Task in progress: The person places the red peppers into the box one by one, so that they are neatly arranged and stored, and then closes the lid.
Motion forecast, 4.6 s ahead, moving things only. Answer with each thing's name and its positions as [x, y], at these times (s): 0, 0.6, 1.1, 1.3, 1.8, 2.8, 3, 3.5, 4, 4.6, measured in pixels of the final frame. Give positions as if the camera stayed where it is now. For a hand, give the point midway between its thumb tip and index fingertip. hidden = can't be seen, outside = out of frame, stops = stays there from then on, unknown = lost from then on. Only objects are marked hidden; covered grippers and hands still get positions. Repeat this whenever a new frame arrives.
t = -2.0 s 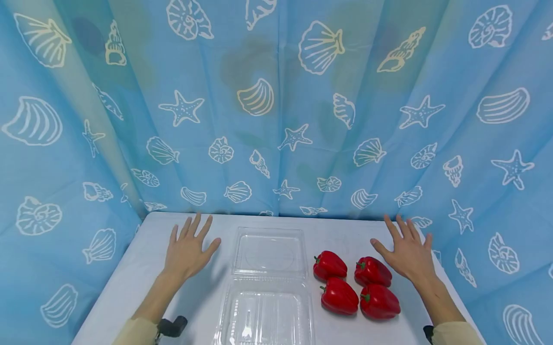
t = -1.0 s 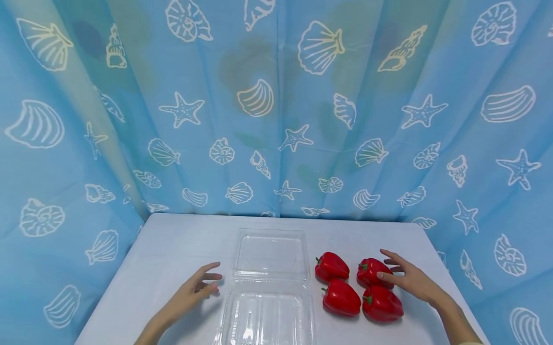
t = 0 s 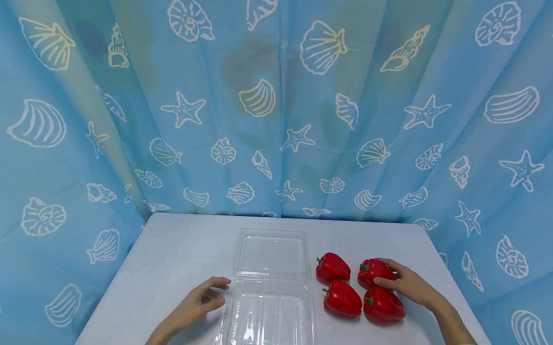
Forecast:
red bell pepper: [375, 273] [376, 273] [377, 267] [376, 262] [371, 254] [353, 253] [350, 254] [341, 258] [330, 263] [314, 271]
right hand: [376, 269] [377, 269] [378, 261] [378, 257] [372, 247] [357, 248] [354, 249] [345, 251] [333, 255] [318, 264]

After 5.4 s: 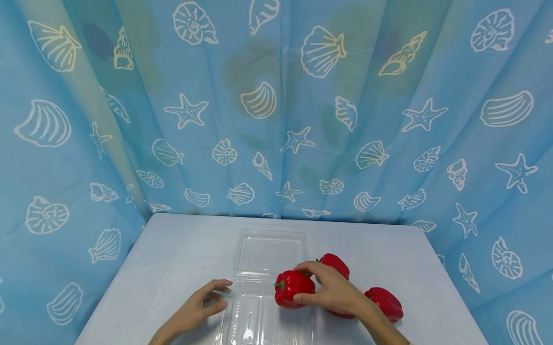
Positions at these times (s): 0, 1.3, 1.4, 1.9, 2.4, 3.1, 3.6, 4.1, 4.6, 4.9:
red bell pepper: [295, 288] [289, 299] stops
right hand: [299, 281] [291, 293] stops

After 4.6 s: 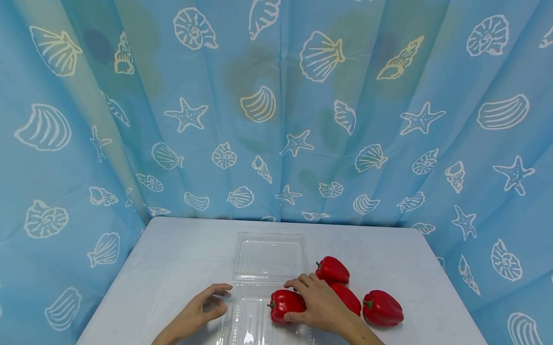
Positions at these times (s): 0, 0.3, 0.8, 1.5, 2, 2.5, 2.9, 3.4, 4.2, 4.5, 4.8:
red bell pepper: [383, 308] [383, 308] [383, 308] [383, 308] [383, 308] [383, 308] [382, 308] [382, 304] [382, 297] [382, 291] [377, 288]
right hand: [291, 300] [292, 298] [307, 293] [346, 289] [369, 289] [381, 295] [381, 300] unknown

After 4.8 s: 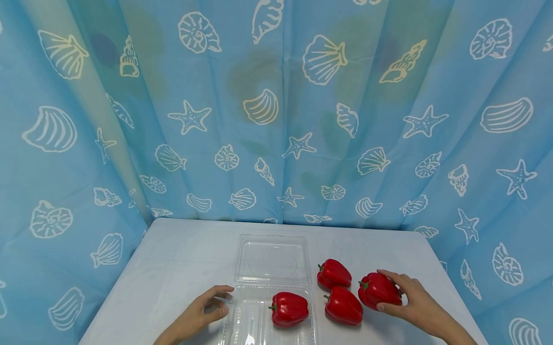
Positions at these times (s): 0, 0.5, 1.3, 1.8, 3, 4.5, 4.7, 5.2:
red bell pepper: [379, 291] [367, 293] [338, 293] [327, 296] [306, 312] [294, 332] stops
right hand: [378, 286] [366, 285] [338, 285] [326, 288] [307, 303] [296, 330] stops

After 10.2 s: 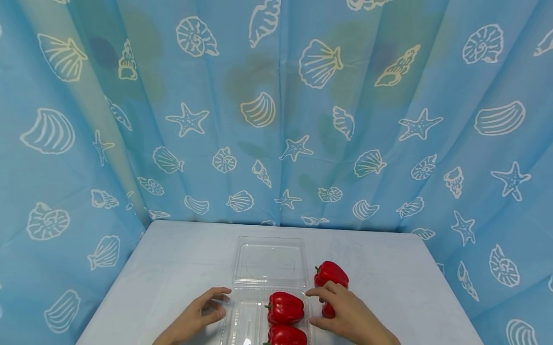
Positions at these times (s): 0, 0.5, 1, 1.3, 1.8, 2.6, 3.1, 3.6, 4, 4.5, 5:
red bell pepper: [329, 310] [329, 310] [339, 307] [340, 307] [339, 307] [337, 307] [334, 302] [325, 293] [312, 286] [289, 288] [265, 292]
right hand: [313, 307] [330, 293] [336, 297] [337, 298] unknown

